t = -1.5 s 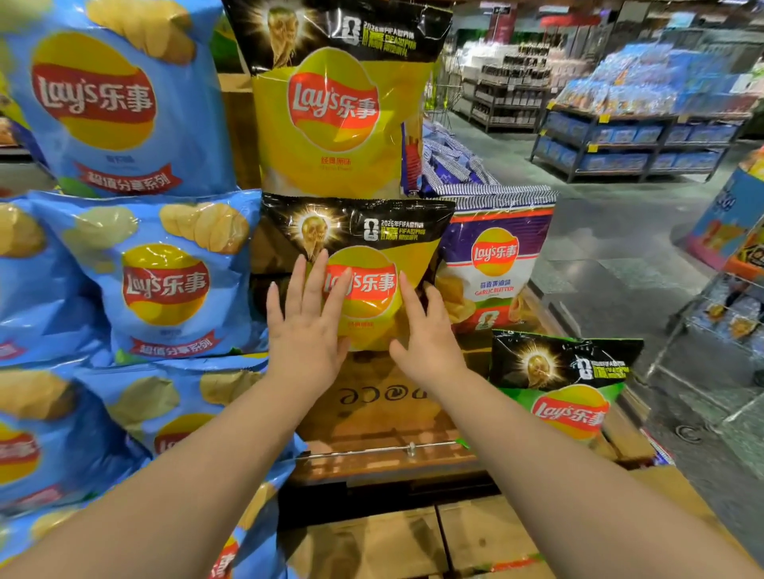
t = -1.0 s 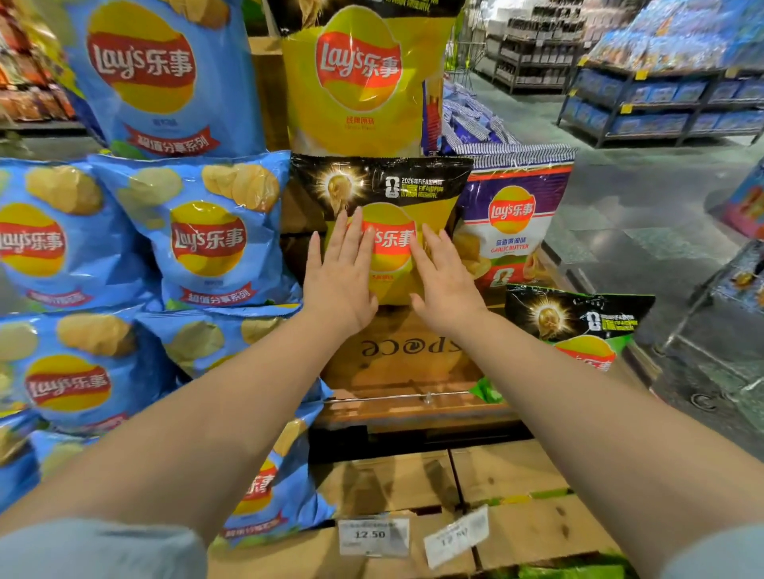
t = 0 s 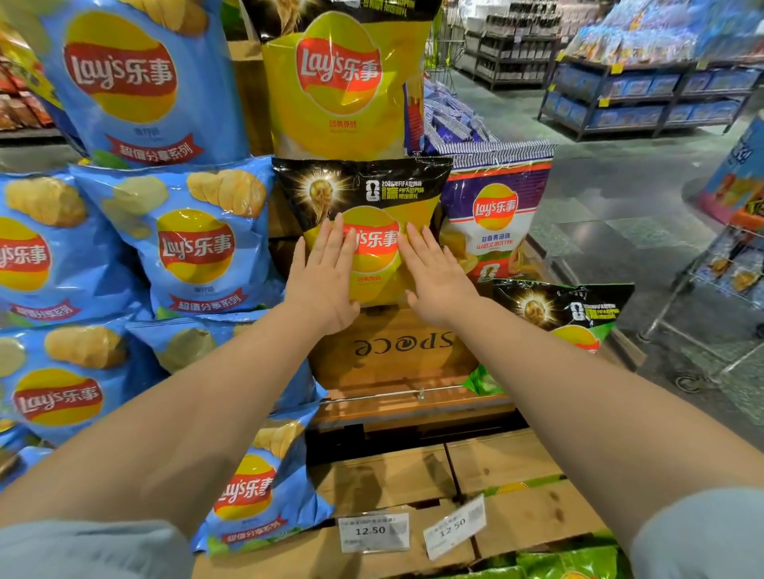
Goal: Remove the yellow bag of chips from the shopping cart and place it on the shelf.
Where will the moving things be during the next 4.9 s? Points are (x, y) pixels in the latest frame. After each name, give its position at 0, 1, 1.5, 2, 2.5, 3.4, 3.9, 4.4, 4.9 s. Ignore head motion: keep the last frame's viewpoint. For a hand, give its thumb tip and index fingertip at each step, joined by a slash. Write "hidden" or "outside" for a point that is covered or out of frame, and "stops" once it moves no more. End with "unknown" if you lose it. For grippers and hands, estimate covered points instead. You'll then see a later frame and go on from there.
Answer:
left hand: (362, 295)/(349, 221) (387, 431)/(358, 343) (498, 549)/(501, 438) outside unknown
right hand: (406, 286)/(402, 227) (400, 429)/(418, 355) (516, 547)/(554, 461) outside unknown

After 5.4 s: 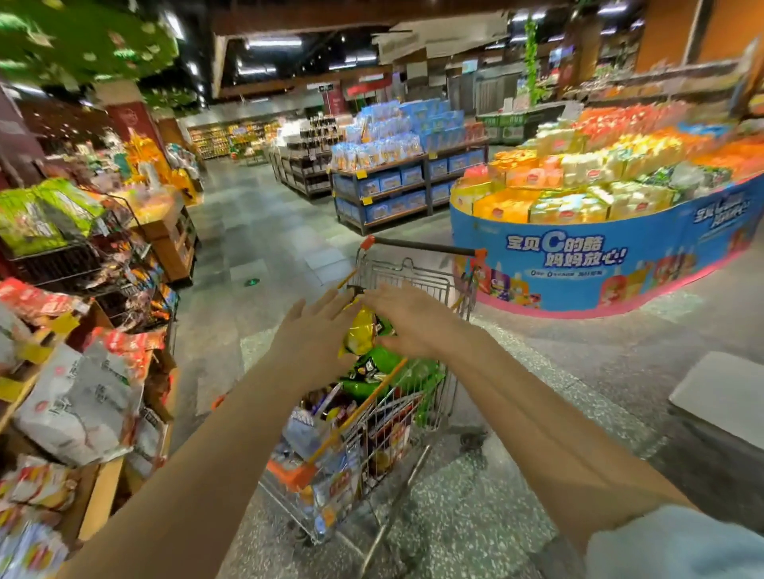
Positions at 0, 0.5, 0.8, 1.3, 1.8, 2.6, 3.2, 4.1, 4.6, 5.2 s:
yellow and black Lay's chip bag: (362, 330) (362, 330) (362, 330) (362, 330) (362, 330) (376, 299) (391, 299) (392, 300) (380, 285) (313, 285)
left hand: (360, 344)/(362, 287) (323, 292)/(325, 256) (328, 310)/(326, 274) (347, 310)/(340, 278) (353, 321)/(336, 290) (378, 318)/(356, 283) (383, 316)/(373, 279) (387, 321)/(373, 283) (380, 306)/(362, 269) (330, 309)/(296, 274)
right hand: (375, 334)/(357, 287) (342, 286)/(328, 260) (344, 300)/(328, 276) (366, 300)/(346, 279) (370, 310)/(342, 301) (413, 284)/(385, 287) (415, 289)/(393, 286) (401, 316)/(400, 278) (389, 299)/(388, 262) (336, 301)/(323, 261)

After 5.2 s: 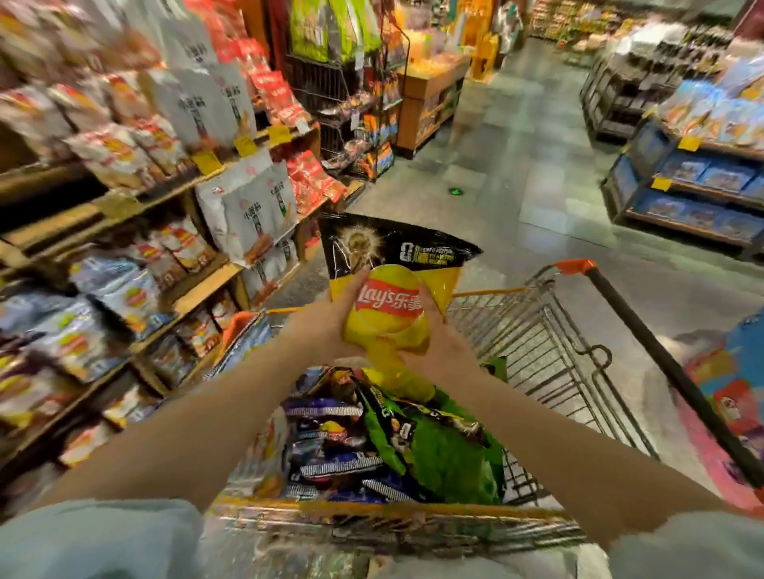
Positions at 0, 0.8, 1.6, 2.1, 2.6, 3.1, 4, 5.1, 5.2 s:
yellow and black Lay's chip bag: (389, 293) outside hidden hidden hidden hidden outside outside outside
left hand: (372, 351)/(364, 266) outside unknown
right hand: (391, 348)/(422, 275) outside unknown

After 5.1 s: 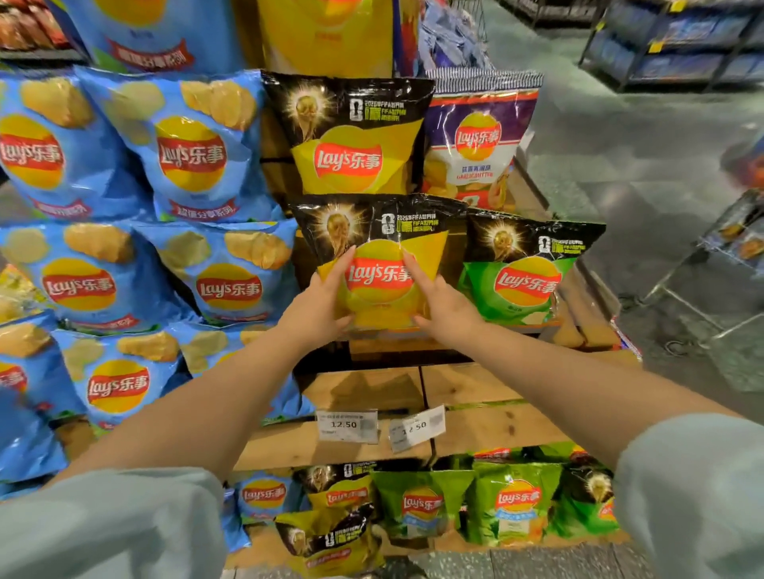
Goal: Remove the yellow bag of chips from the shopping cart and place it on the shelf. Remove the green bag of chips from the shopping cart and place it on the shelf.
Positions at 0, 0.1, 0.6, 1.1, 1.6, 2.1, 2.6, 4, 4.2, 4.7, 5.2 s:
yellow and black Lay's chip bag: (378, 264) (376, 263) (368, 264) (364, 276) (361, 275) (361, 275) (361, 275) hidden hidden hidden hidden
left hand: (357, 315)/(352, 243) (357, 312)/(351, 243) (335, 305)/(343, 257) (341, 322)/(345, 270) (354, 332)/(323, 276) (349, 301)/(331, 242) (362, 315)/(339, 250) outside outside outside outside
right hand: (410, 314)/(406, 247) (409, 310)/(403, 247) (398, 299)/(390, 258) (394, 317)/(388, 271) (393, 319)/(395, 266) (385, 307)/(393, 257) (375, 320)/(398, 272) outside outside outside outside

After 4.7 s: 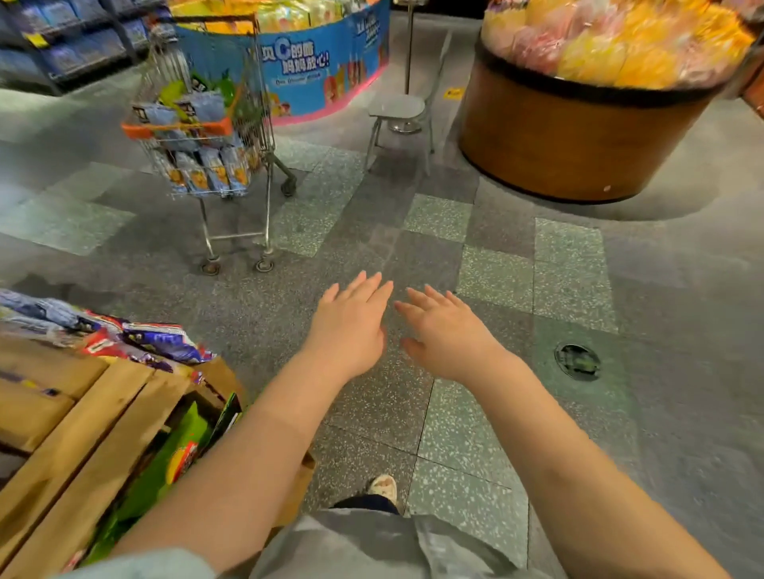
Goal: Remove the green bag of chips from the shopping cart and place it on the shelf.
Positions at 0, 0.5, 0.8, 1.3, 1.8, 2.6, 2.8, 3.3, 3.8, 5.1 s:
yellow and black Lay's chip bag: (173, 94) (173, 94) (173, 94) (173, 94) (173, 94) (173, 94) (173, 94) (173, 94) (173, 94) (188, 100)
left hand: (384, 314)/(389, 265) (377, 216)/(380, 182) (371, 171)/(369, 143) (335, 124)/(321, 109) (263, 81)/(251, 66) (249, 48)/(237, 39) (239, 53)/(223, 44) (196, 58)/(178, 47) (177, 78)/(156, 61) (190, 100)/(171, 106)
right hand: (399, 334)/(393, 292) (385, 220)/(379, 195) (385, 167)/(376, 149) (347, 115)/(333, 105) (273, 78)/(261, 65) (255, 42)/(242, 31) (247, 46)/(231, 37) (198, 46)/(180, 33) (179, 68)/(159, 61) (214, 92)/(217, 102)

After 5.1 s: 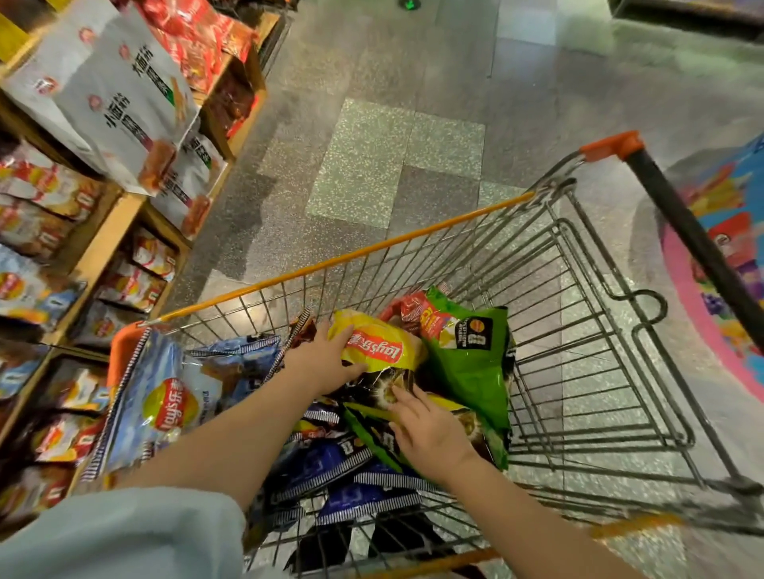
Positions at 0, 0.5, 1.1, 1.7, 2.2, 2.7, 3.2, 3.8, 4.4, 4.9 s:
yellow and black Lay's chip bag: (371, 353) (362, 372) (355, 377) (351, 401) (332, 384) (330, 361) (322, 363) (312, 364) (313, 357) (280, 381)
left hand: (368, 362)/(351, 318) (361, 396)/(340, 350) (346, 404)/(319, 351) (321, 414)/(344, 335) (309, 374)/(309, 305) (335, 406)/(251, 351) (355, 413)/(258, 383) (360, 389)/(260, 372) (378, 386)/(272, 391) (353, 419)/(224, 414)
right hand: (395, 430)/(394, 426) (367, 391)/(387, 339) (363, 409)/(381, 359) (387, 425)/(357, 338) (361, 406)/(328, 328) (338, 394)/(348, 319) (328, 395)/(353, 321) (355, 390)/(336, 309) (367, 387)/(317, 325) (331, 434)/(294, 350)

